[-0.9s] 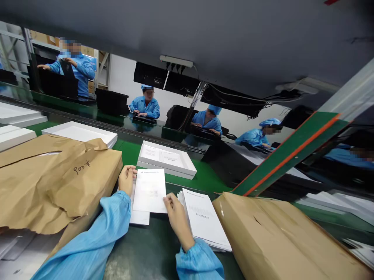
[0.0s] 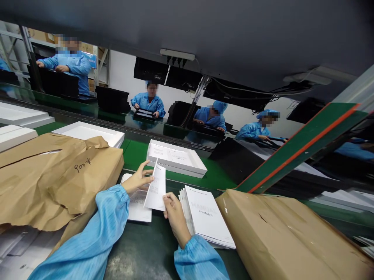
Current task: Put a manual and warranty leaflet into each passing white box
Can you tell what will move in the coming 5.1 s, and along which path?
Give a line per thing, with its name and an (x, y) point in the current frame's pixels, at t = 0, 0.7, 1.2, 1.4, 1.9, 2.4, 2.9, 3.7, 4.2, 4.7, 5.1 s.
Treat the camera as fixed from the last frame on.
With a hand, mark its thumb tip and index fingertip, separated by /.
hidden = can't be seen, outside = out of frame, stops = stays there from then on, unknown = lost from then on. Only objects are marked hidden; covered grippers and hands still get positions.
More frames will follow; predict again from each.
white warranty leaflet: (156, 187) (154, 184) (155, 185) (153, 185) (152, 187) (153, 186) (153, 186) (150, 186) (145, 187) (143, 172) (149, 179)
left hand: (154, 177)/(151, 161) (151, 172)/(156, 171) (150, 172)/(154, 173) (147, 168)/(152, 170) (147, 167)/(151, 163) (145, 167)/(149, 171) (146, 164)/(149, 160) (144, 166)/(142, 158) (144, 173)/(144, 174) (135, 169)/(137, 164) (142, 173)/(144, 170)
right hand: (164, 194)/(164, 202) (163, 194)/(163, 201) (163, 195)/(163, 201) (162, 195)/(162, 201) (162, 196)/(161, 201) (165, 195)/(165, 202) (166, 194)/(165, 199) (164, 195)/(163, 201) (157, 200)/(157, 194) (190, 225)/(196, 212) (224, 226)/(222, 236)

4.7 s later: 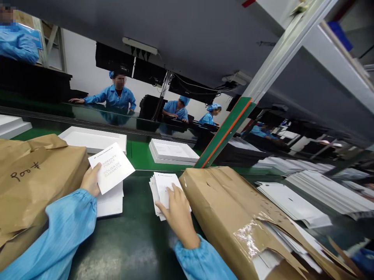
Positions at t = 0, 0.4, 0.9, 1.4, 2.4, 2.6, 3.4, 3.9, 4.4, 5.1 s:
white warranty leaflet: (112, 167) (118, 172) (121, 175) (117, 175) (129, 162) (122, 160) (117, 155) (120, 155) (117, 142) (120, 140)
white manual booklet: (169, 191) (172, 191) (137, 165) (136, 165) (154, 158) (148, 160) (150, 160) (154, 163) (153, 162) (155, 142)
left hand: (102, 165)/(104, 160) (110, 168)/(112, 164) (125, 166)/(125, 162) (124, 171)/(123, 165) (126, 172)/(129, 167) (121, 170)/(122, 167) (117, 167)/(116, 164) (119, 164)/(119, 164) (110, 142)/(113, 143) (97, 162)/(98, 158)
right hand: (156, 203)/(161, 191) (181, 196)/(180, 204) (132, 181)/(127, 179) (131, 189)/(122, 185) (147, 171)/(147, 166) (147, 171)/(148, 166) (152, 171)/(152, 165) (158, 170)/(156, 166) (156, 170)/(152, 168) (162, 147)/(163, 145)

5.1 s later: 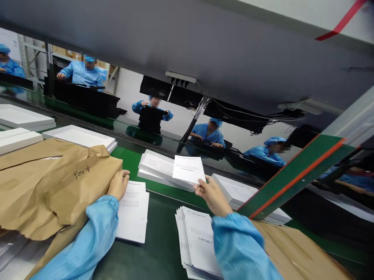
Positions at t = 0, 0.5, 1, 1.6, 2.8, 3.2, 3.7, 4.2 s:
white manual booklet: (189, 170) (176, 171) (183, 175) stops
white warranty leaflet: (133, 210) (134, 209) (141, 193) (148, 198) (151, 202) (153, 204) (149, 202) (156, 193)
white manual booklet: (202, 240) (202, 240) (202, 240) (203, 243) (215, 241) (164, 197) (166, 195) (176, 189)
left hand: (129, 177)/(130, 173) (131, 199)/(126, 176) (135, 179)/(134, 183) (139, 189)/(143, 188) (142, 191)/(146, 188) (153, 193)/(152, 187) (152, 196)/(149, 188) (157, 202)/(157, 192)
right hand: (197, 178)/(197, 176) (185, 171)/(184, 171) (188, 195)/(183, 191) (208, 269)/(208, 262) (229, 253)/(227, 266) (175, 217)/(167, 206) (176, 210)/(180, 196) (177, 208)/(176, 198)

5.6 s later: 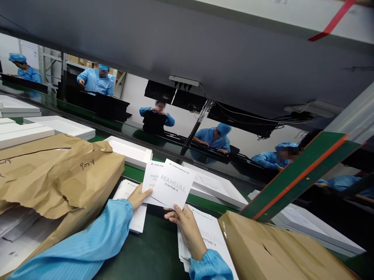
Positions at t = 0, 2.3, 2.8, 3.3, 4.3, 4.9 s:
white warranty leaflet: (154, 184) hidden hidden (161, 184) hidden (151, 158)
white manual booklet: (173, 185) hidden hidden (170, 188) (180, 189) (172, 185)

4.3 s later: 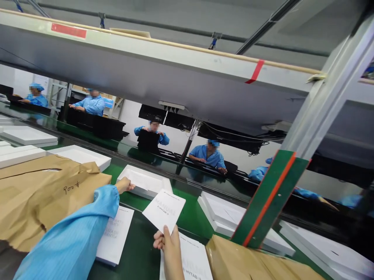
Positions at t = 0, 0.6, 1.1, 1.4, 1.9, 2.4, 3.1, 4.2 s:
white manual booklet: (164, 210) (156, 205) (169, 191) (163, 185) (169, 190) stops
white warranty leaflet: (114, 233) (114, 233) (114, 233) (114, 233) (114, 233) (114, 233) (119, 227) (125, 222)
right hand: (167, 223)/(165, 223) (159, 222)/(158, 219) (173, 203)/(176, 200) (170, 184)/(168, 184) (158, 199)/(160, 196) (129, 238)/(128, 249) (134, 237)/(134, 250) (139, 233)/(137, 234)

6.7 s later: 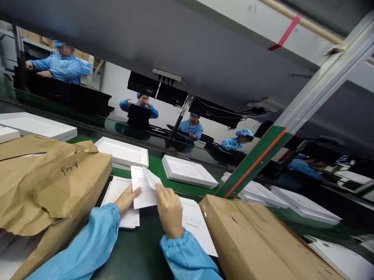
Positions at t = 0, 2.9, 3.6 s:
white warranty leaflet: (142, 189) hidden (140, 167)
white manual booklet: (153, 180) (167, 187) (175, 183)
right hand: (162, 193)/(157, 185) (173, 195)/(165, 194) (183, 194)/(178, 192)

